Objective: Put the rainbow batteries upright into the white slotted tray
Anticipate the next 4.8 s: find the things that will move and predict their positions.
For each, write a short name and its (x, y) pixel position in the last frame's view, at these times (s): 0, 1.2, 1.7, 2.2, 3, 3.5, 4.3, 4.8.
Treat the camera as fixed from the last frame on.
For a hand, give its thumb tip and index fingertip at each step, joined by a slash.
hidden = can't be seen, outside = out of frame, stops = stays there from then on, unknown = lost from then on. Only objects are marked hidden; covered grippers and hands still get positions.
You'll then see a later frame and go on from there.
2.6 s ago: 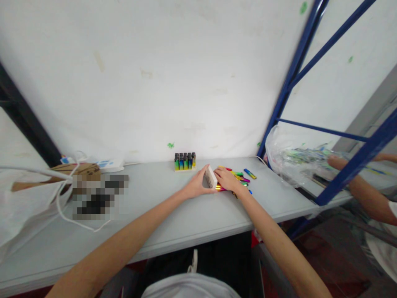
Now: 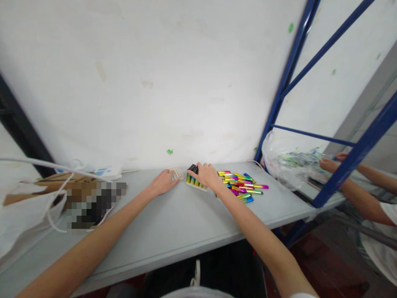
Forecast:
white slotted tray: (196, 185) (204, 181) stops
bunch of rainbow batteries: (194, 175) (214, 186) (216, 183) (216, 184) (216, 185) (216, 186) (220, 183) (219, 184)
left hand: (179, 179)/(174, 173) (209, 191)/(207, 167) (209, 191)/(204, 166) (208, 192)/(203, 166) (209, 192)/(203, 166) (209, 192)/(204, 166) (208, 191)/(207, 171) (206, 192)/(205, 171)
right hand: (188, 172)/(198, 168) (202, 169)/(201, 168) (218, 170)/(217, 174) (217, 167)/(216, 173) (214, 172)/(213, 172) (209, 176)/(209, 178) (205, 181)/(204, 177) (204, 180)/(204, 178)

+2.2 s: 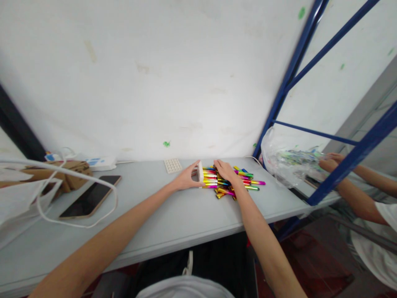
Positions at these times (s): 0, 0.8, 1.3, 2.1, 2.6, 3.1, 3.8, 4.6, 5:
white slotted tray: (172, 166) (172, 166) (172, 166) (172, 166) (172, 166) (172, 166) (172, 166) (174, 162) (170, 184)
white slotted tray: (200, 173) (201, 173) (200, 173) (200, 174) (199, 175) (194, 174) (191, 171) (191, 165) (191, 165)
bunch of rainbow batteries: (213, 178) (213, 179) (212, 181) (216, 178) (216, 179) (208, 184) (213, 180) (218, 183) (223, 182)
left hand: (204, 186)/(200, 160) (205, 186)/(200, 160) (205, 186)/(201, 160) (204, 185)/(204, 164) (202, 186)/(202, 165) (197, 184)/(198, 165) (188, 175)/(188, 169) (179, 174)/(178, 169) (168, 208)/(170, 193)
right hand: (214, 161)/(214, 167) (211, 167)/(210, 167) (206, 170)/(206, 172) (202, 175)/(201, 171) (200, 174)/(200, 172) (200, 174)/(199, 174) (199, 177)/(200, 178) (204, 168)/(205, 169) (238, 163)/(238, 163)

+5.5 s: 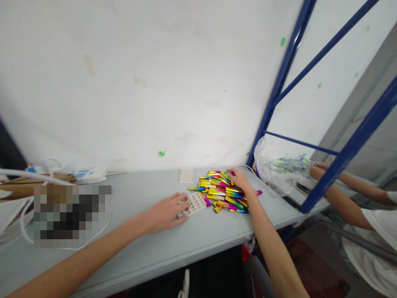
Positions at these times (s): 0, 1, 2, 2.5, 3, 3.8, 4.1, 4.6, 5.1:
white slotted tray: (193, 204) (189, 201) (182, 201) (185, 204) (186, 206) (189, 201) stops
magenta and gold battery: hidden (215, 170) (189, 181) (177, 189) stops
gold rainbow battery: hidden hidden hidden hidden hidden hidden hidden (228, 181) (204, 180)
left hand: (186, 217)/(189, 212) (181, 213)/(182, 196) (175, 215)/(172, 198) (177, 218)/(175, 201) (176, 218)/(176, 199) (178, 212)/(178, 195) stops
right hand: (229, 174)/(227, 172) (215, 158)/(212, 173) (183, 180)/(189, 189) (177, 184)/(182, 192) (178, 188)/(182, 195) (221, 179)/(221, 176) (240, 195)/(238, 191) (229, 181)/(230, 179) (205, 172)/(204, 173)

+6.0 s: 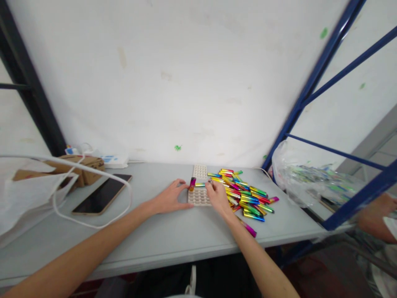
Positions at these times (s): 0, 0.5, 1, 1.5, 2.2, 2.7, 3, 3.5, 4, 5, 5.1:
gold rainbow battery: (213, 185) (201, 176) (194, 187) stops
pink and gold battery: hidden hidden hidden hidden (236, 169) (222, 177) (218, 182) (218, 184) (204, 188) (195, 189) (194, 191)
right hand: (206, 181)/(209, 192) (194, 178)/(198, 183) (190, 188)/(195, 190) (220, 179)/(221, 183) (236, 171)/(234, 168) (225, 168)/(219, 175) (209, 180)/(213, 191) (211, 178)/(214, 188) (200, 184)/(205, 190) (195, 190)/(197, 189) (194, 189)/(196, 187)

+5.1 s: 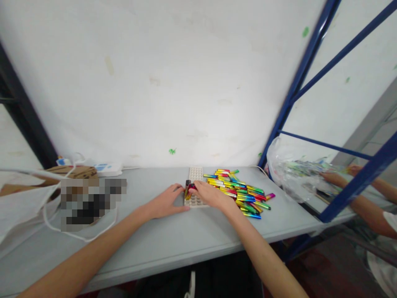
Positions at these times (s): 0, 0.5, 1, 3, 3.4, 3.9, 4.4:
red and gold battery: hidden hidden hidden (216, 177) (208, 179) (190, 191) (187, 195)
right hand: (189, 191)/(191, 189) (210, 169)/(213, 175) (224, 174)/(222, 174) (214, 170)/(214, 184) (208, 172)/(202, 180) (192, 188)/(192, 188) (189, 192)/(193, 195)

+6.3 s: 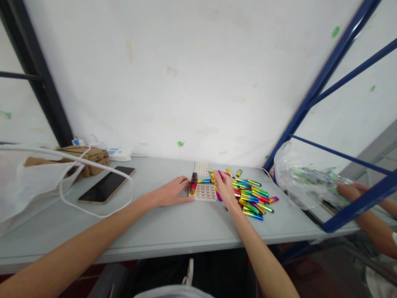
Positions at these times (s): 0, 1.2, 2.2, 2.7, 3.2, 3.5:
purple and gold battery: (220, 175) (200, 190) (193, 189) stops
right hand: (214, 171)/(215, 181) (196, 185)/(202, 193) (225, 170)/(224, 171) (229, 170)/(229, 169) (235, 160)/(230, 162) (226, 164)/(224, 170)

